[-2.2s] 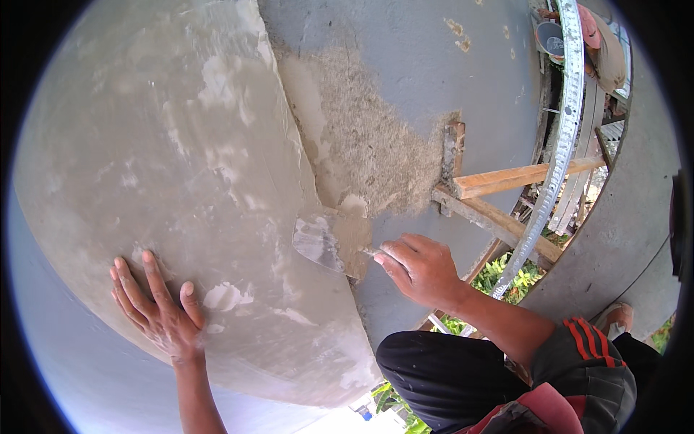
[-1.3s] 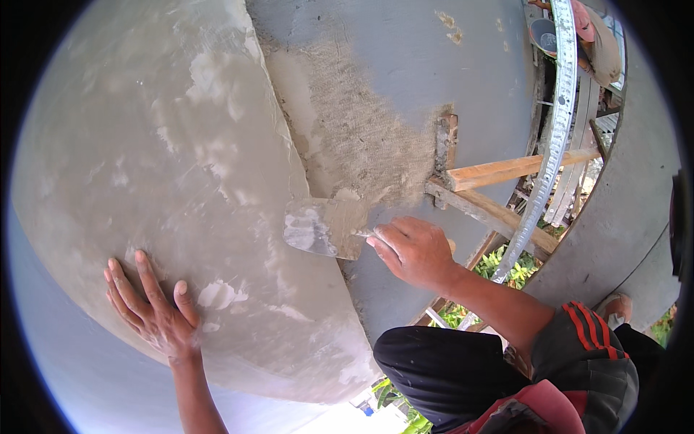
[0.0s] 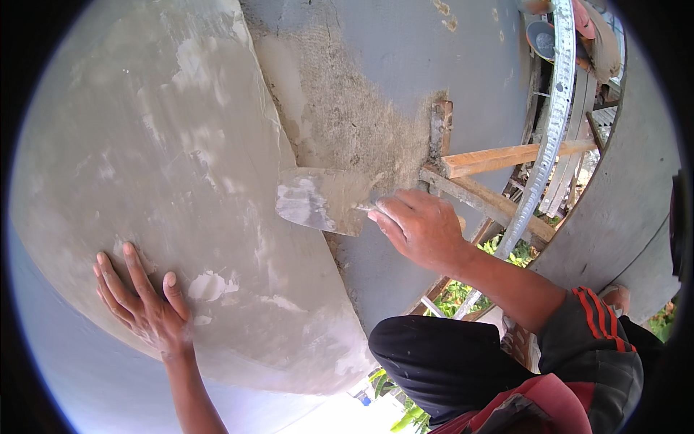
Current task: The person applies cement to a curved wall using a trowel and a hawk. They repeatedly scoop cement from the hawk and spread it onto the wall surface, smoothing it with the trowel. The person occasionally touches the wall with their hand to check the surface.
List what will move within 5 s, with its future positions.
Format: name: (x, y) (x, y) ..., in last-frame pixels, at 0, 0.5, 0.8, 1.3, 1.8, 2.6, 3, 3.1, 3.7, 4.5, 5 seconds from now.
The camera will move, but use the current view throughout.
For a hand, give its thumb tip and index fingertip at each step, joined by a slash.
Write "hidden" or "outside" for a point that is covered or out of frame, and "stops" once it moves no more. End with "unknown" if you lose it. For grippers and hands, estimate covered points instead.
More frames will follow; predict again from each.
metal trowel with wooden handle: (329, 202) (352, 165) (343, 139) (348, 188) (466, 151) (531, 145) (501, 162) (489, 160) (344, 173) (353, 222) (337, 169)
left hand: (163, 274)/(125, 243) (169, 270)/(132, 238) (162, 265)/(129, 234) (163, 265)/(130, 235) (152, 262)/(125, 235) (148, 253)/(122, 225) (157, 245)/(125, 216) (159, 240)/(126, 211) unknown
right hand: (375, 220)/(388, 215) (399, 193)/(406, 182) (394, 172)/(396, 158) (393, 205)/(395, 192) (464, 187)/(457, 186) (529, 176)/(517, 180) (501, 204)/(497, 200) (491, 210)/(490, 198) (375, 218)/(388, 221) (383, 250)/(396, 243) (380, 188)/(400, 183)

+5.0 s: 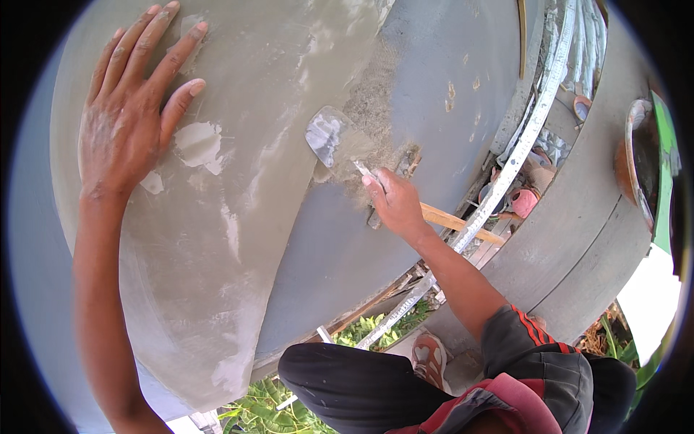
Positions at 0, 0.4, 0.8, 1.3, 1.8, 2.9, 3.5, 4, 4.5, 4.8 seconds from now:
metal trowel with wooden handle: (339, 144) (332, 184) (344, 158) (343, 172) (330, 204) (315, 231) (307, 248) (300, 262) (421, 291) (496, 266)
left hand: (196, 75)/(200, 26) (206, 74)/(193, 29) (202, 76)/(191, 27) (197, 72)/(185, 28) (201, 76)/(183, 33) (206, 70)/(191, 22) (371, 317)/(382, 274) (376, 410)/(381, 389) (363, 414)/(372, 391) (360, 407)/(367, 381)
right hand: (369, 172)/(378, 181) (356, 214)/(361, 221) (357, 197)/(358, 206) (356, 210)/(358, 216) (361, 225)/(369, 214) (350, 236)/(358, 229) (339, 279)/(348, 268) (328, 277)/(335, 263) (451, 288)/(452, 267) (546, 259)/(538, 248)

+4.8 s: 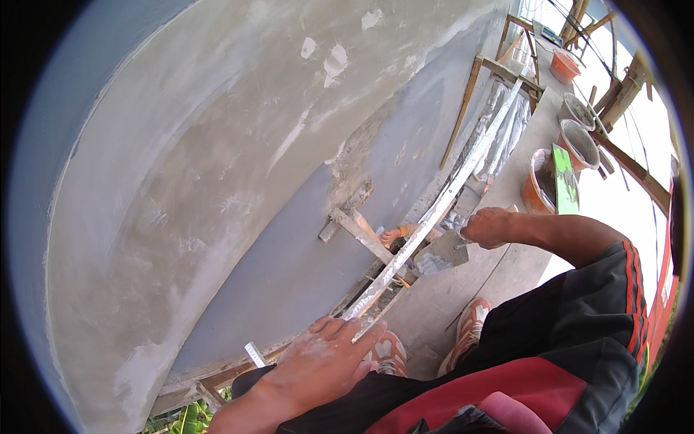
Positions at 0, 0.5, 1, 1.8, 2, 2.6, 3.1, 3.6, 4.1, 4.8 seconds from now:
metal trowel with wooden handle: (445, 253) (437, 257) (437, 254) (460, 236) (450, 201) (433, 130) (409, 89) (401, 86) (405, 79) (406, 83)
left hand: (373, 367)/(379, 327) (354, 364)/(353, 323) (351, 365)/(347, 326) (443, 383)/(474, 343) (447, 375)/(481, 338) (405, 300)/(406, 257) (381, 304)/(355, 264) (351, 323)/(323, 288) (346, 338)/(318, 301) (347, 345)/(317, 312)
right hand: (483, 237)/(475, 234) (468, 250)/(459, 238) (468, 249)/(460, 237) (485, 240)/(491, 226) (480, 212)/(489, 198) (464, 130)/(471, 123) (440, 94)/(443, 85) (434, 89)/(435, 77) (440, 81)/(442, 71) (439, 84)/(442, 76)

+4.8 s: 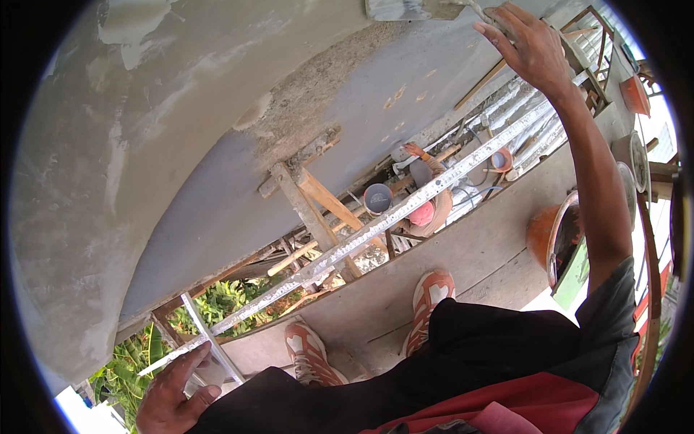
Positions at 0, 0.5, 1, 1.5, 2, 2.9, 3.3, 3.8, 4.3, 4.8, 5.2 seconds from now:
metal trowel with wooden handle: (419, 9) (414, 6) (384, 16) (333, 48) (405, 13) (368, 34) (416, 15) (410, 12) (412, 12) (405, 13) (427, 10)
left hand: (220, 395)/(201, 347) (220, 398)/(200, 349) (220, 400)/(201, 351) (220, 398)/(204, 348) (219, 394)/(202, 343) (219, 395)/(204, 343) (219, 393)/(203, 341) (218, 387)/(202, 333) (216, 384)/(202, 332) (215, 381)/(200, 331) (215, 377)/(202, 328)
right hand: (481, 31)/(492, 22) (481, 26)/(491, 13) (453, 34)/(463, 18) (402, 58)/(410, 36) (471, 32)/(481, 19) (450, 51)/(459, 34) (480, 40)/(486, 23) (467, 33)/(478, 21) (471, 37)/(481, 23) (472, 32)/(481, 19) (489, 38)/(498, 27)

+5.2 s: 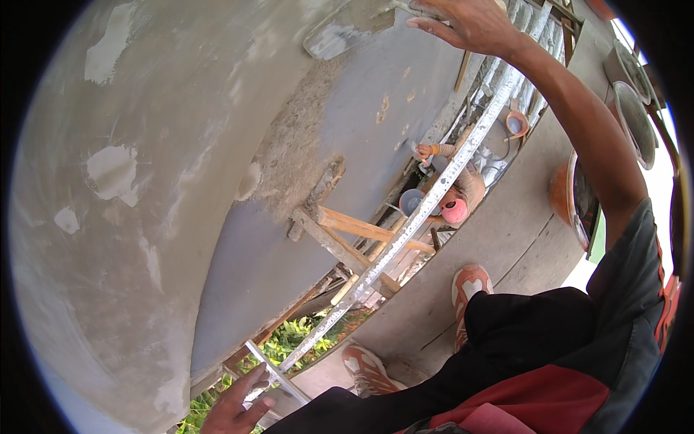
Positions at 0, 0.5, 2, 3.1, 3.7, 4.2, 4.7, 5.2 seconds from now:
metal trowel with wooden handle: (352, 28) (361, 5) outside outside (382, 3) (360, 7) (351, 22) (349, 23)
right hand: (420, 25)/(424, 7) (439, 2)/outside outside outside (443, 2)/outside (422, 3)/outside (419, 17)/(422, 2) (418, 16)/outside

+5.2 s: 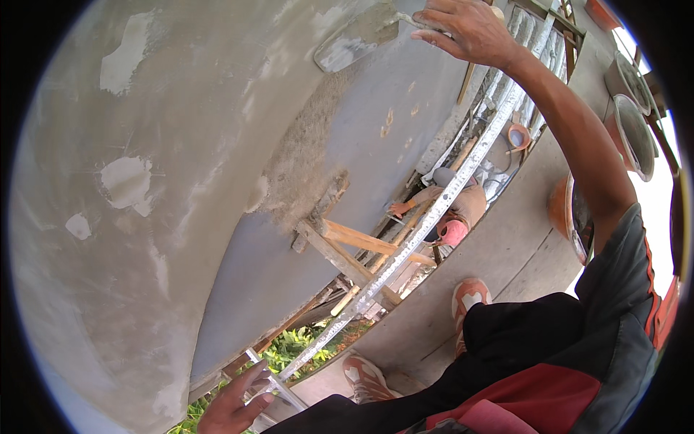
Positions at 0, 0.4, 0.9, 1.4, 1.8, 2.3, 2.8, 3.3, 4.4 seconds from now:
metal trowel with wooden handle: (360, 38) (387, 25) (394, 32) (350, 53) (346, 55) (342, 64) (353, 51) (363, 38) (341, 43)
right hand: (428, 33)/(429, 16) (450, 28)/(455, 14) (453, 41)/(454, 22) (411, 52)/(413, 32) (409, 47)/(407, 25) (406, 55)/(404, 34) (419, 43)/(418, 22) (428, 38)/(429, 21) (404, 42)/(405, 21)

